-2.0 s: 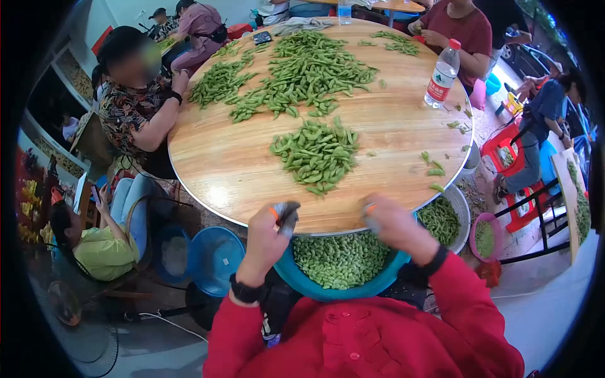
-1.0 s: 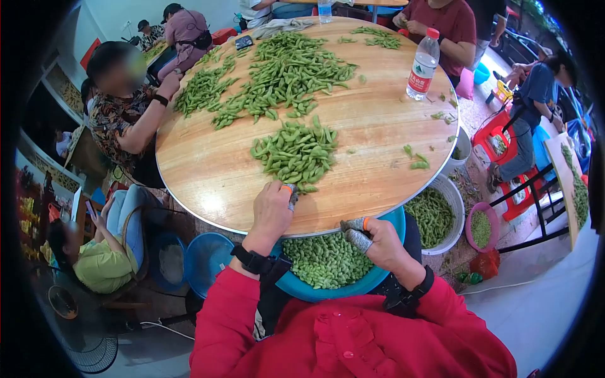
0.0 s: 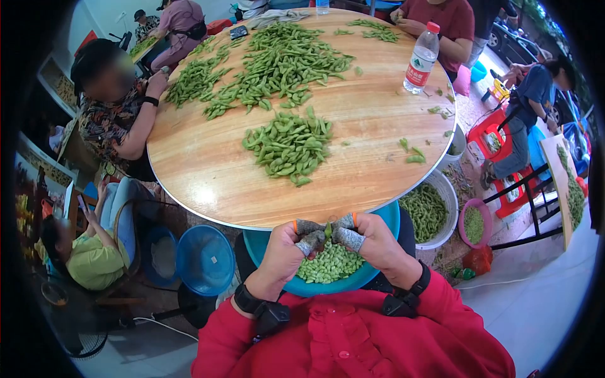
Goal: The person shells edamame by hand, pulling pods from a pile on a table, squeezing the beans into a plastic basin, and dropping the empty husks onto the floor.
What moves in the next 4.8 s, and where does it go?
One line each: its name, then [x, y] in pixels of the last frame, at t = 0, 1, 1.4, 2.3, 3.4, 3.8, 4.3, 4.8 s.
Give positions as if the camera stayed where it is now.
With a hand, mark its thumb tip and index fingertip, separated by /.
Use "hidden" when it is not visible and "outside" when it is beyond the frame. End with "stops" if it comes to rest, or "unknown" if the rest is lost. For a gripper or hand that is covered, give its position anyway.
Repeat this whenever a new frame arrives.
green edamame pod: [328, 232] [312, 236] [313, 243] [318, 249] hidden hidden [273, 263] [274, 264]
left hand: [319, 233]/[320, 230] [307, 243]/[310, 236] [317, 245]/[316, 245] [315, 255]/[319, 250] [290, 256]/[295, 247] [276, 261]/[281, 252] [269, 266]/[270, 259] [269, 267]/[273, 261]
right hand: [337, 234]/[338, 238] [320, 239]/[317, 238] [322, 243]/[320, 241] [325, 250]/[329, 250] [354, 271]/[355, 270] [345, 262]/[345, 261] [300, 256]/[298, 255] [299, 257]/[297, 254]

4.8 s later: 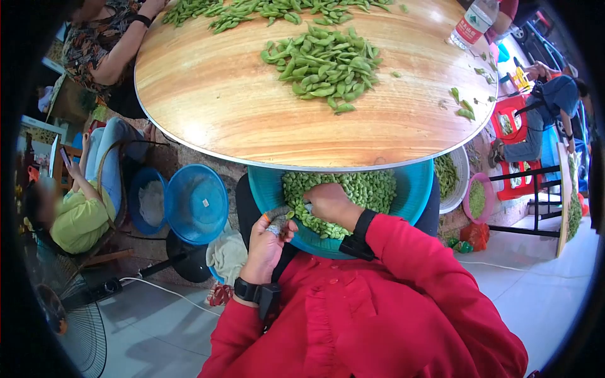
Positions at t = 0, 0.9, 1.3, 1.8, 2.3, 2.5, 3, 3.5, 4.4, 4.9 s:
green edamame pod: [289, 215] [289, 212] [317, 223] [381, 210] [384, 207] [390, 213] [407, 210] hidden hidden hidden
left hand: [282, 219]/[287, 211] [285, 218]/[285, 211] [314, 221]/[313, 214] [378, 214]/[375, 206] [382, 210]/[382, 201] [383, 211]/[385, 201] [383, 217]/[387, 207] [332, 216]/[339, 203] [316, 221]/[324, 211] [315, 222]/[320, 214]
right hand: [315, 206]/[312, 203] [313, 206]/[311, 202] [334, 218]/[336, 212] [386, 218]/[387, 213] [391, 218]/[394, 210] [399, 225]/[402, 218] [412, 215]/[408, 211] [396, 224]/[395, 222] [405, 206]/[409, 205] [385, 214]/[380, 210]

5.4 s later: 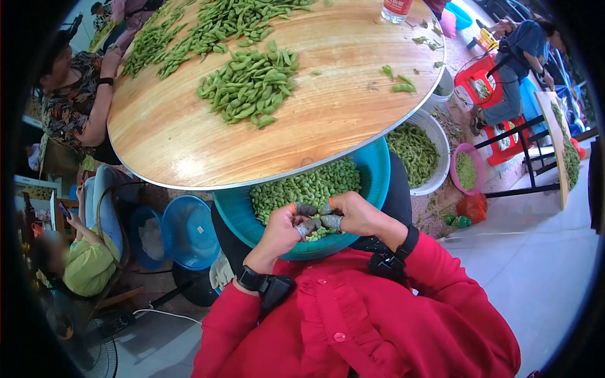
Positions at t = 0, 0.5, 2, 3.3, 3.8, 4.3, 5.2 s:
left hand: [315, 223]/[314, 213] [309, 204]/[306, 199] [337, 219]/[351, 205] [293, 195]/[286, 185] [310, 194]/[310, 185] [297, 240]/[301, 231] [306, 188]/[306, 177]
right hand: [330, 222]/[331, 217] [328, 213]/[326, 209] [426, 190]/[423, 188] [417, 188]/[415, 187] [418, 190]/[414, 189] [411, 186]/[407, 185] [415, 186]/[411, 182]

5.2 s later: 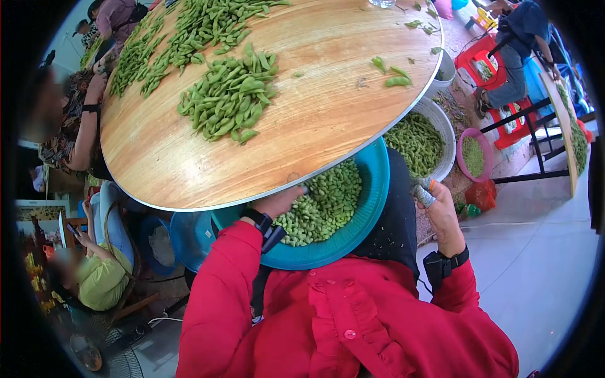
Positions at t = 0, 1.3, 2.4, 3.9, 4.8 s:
green edamame pod: [248, 135] [248, 135] [248, 135] [248, 135] [229, 153]
left hand: [302, 194]/[302, 182] [301, 181]/[306, 166] [305, 189]/[310, 180] [272, 192]/[276, 174] [248, 159]/[249, 157]
right hand: [416, 189]/[412, 185] [422, 183]/[416, 178] [416, 186]/[412, 184] [381, 185]/[375, 174] [312, 179]/[303, 166]

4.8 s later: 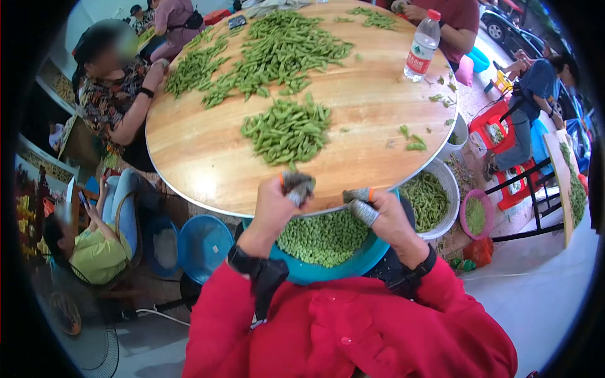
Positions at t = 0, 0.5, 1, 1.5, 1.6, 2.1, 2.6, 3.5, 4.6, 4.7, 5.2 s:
green edamame pod: [289, 177] [327, 210] [326, 214] [329, 215] [328, 215] [325, 228] hidden hidden hidden hidden hidden
green edamame pod: hidden hidden hidden hidden hidden hidden hidden [331, 187] [345, 203] [346, 213] [344, 218]
left hand: [308, 184]/[308, 183] [320, 211]/[319, 207] [322, 215]/[321, 211] [327, 222]/[323, 214] [325, 220]/[324, 215] [320, 232]/[325, 220] [308, 164]/[303, 156] [325, 187]/[329, 174] [342, 212]/[341, 200] [340, 223]/[344, 214] [338, 234]/[331, 222]
right hand: [352, 205]/[346, 196] [337, 213]/[331, 216] [330, 216]/[328, 215] [339, 219]/[336, 218] [340, 220]/[337, 219] [337, 237]/[337, 231] [442, 207]/[444, 200] [367, 195]/[364, 183] [354, 208]/[348, 196] [354, 216]/[347, 202] [356, 223]/[347, 217]

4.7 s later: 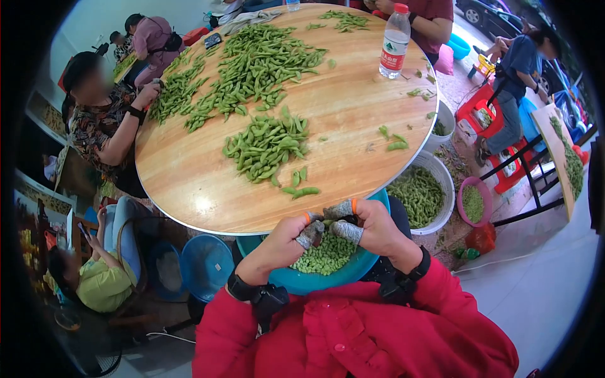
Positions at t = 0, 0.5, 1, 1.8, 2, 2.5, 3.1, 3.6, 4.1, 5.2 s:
green edamame pod: [327, 223] [326, 228] [328, 230] [313, 236] [309, 242] [307, 243] [308, 240] [308, 243] [338, 236] hidden
long green edamame pod: [306, 192] [306, 192] [306, 192] [306, 192] [306, 192] [306, 192] [306, 192] [306, 192] [306, 192] [312, 225]
left hand: [322, 233]/[327, 224] [323, 244]/[315, 233] [315, 249]/[311, 240] [324, 245]/[316, 235] [302, 242]/[310, 240] [301, 244]/[303, 239] [303, 245]/[309, 236] [306, 248]/[307, 236] [305, 249]/[311, 242] [312, 237]/[306, 220]
right hand: [334, 225]/[327, 212] [338, 232]/[329, 227] [336, 232]/[327, 229] [324, 238]/[315, 232] [323, 246]/[314, 243] [316, 249]/[311, 244] [320, 248]/[316, 245] [318, 244]/[318, 240] [347, 239]/[343, 236] [322, 215]/[313, 212]

